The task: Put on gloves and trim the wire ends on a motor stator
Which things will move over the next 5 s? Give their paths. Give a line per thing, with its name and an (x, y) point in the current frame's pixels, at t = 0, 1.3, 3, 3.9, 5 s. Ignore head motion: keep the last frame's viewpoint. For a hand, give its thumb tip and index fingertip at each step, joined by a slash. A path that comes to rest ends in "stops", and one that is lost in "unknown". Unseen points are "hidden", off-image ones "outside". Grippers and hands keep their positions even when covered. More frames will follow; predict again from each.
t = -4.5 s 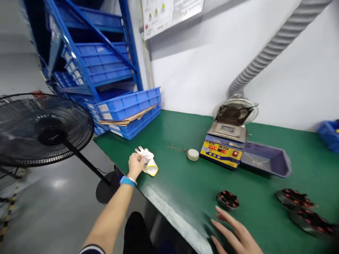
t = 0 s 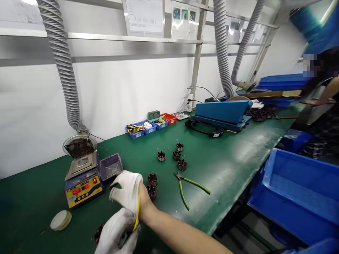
black motor stator with copper windings: (100, 234) hidden (97, 253) outside outside

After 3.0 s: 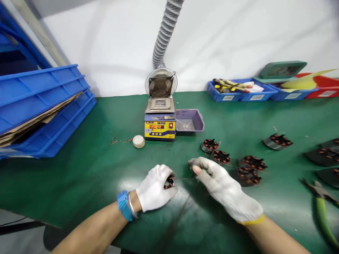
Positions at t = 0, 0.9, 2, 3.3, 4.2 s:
black motor stator with copper windings: (169, 181) (169, 185) (172, 186) (178, 186) (175, 189)
left hand: (173, 189)/(172, 180) (172, 188)/(172, 182) (173, 186)/(173, 185) (158, 177)/(166, 180) (174, 192)/(179, 188)

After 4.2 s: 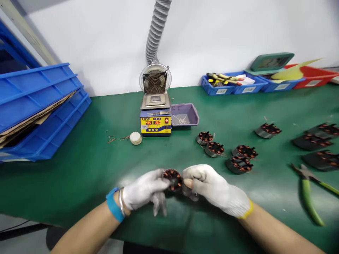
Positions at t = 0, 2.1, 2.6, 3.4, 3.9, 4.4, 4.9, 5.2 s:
black motor stator with copper windings: (172, 181) (156, 169) (157, 168) (150, 173) (193, 206) outside outside outside
green-handled wire cutters: (310, 181) hidden (179, 187) (176, 174) (176, 169) stops
left hand: (170, 183)/(176, 179) (159, 167)/(160, 168) (160, 167)/(160, 168) (142, 148)/(143, 144) (148, 148)/(144, 143) (157, 154)/(151, 147) (158, 157)/(152, 148) (162, 164)/(158, 153)

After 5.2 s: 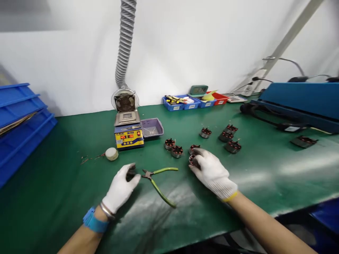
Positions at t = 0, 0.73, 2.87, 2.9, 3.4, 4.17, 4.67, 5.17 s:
black motor stator with copper windings: (194, 161) (151, 194) (150, 195) (150, 194) (153, 203) (152, 204) (152, 203) (150, 199)
left hand: (138, 175)/(135, 165) (155, 205)/(150, 175) (155, 207)/(152, 177) (155, 205)/(153, 178) (153, 205)/(155, 201) (154, 203)/(154, 203) (154, 209)/(156, 194) (157, 207)/(153, 186)
right hand: (191, 166)/(194, 162) (162, 219)/(160, 205) (161, 198)/(159, 201) (161, 198)/(159, 201) (164, 199)/(165, 204) (156, 207)/(161, 207) (156, 199)/(160, 206) unknown

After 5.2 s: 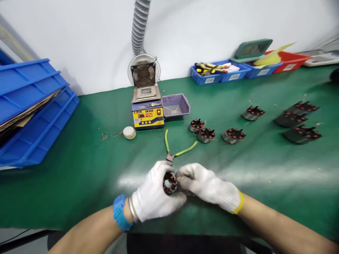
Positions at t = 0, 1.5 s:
black motor stator with copper windings: (170, 183) (176, 190)
left hand: (178, 194)/(174, 171) (163, 176)/(164, 173)

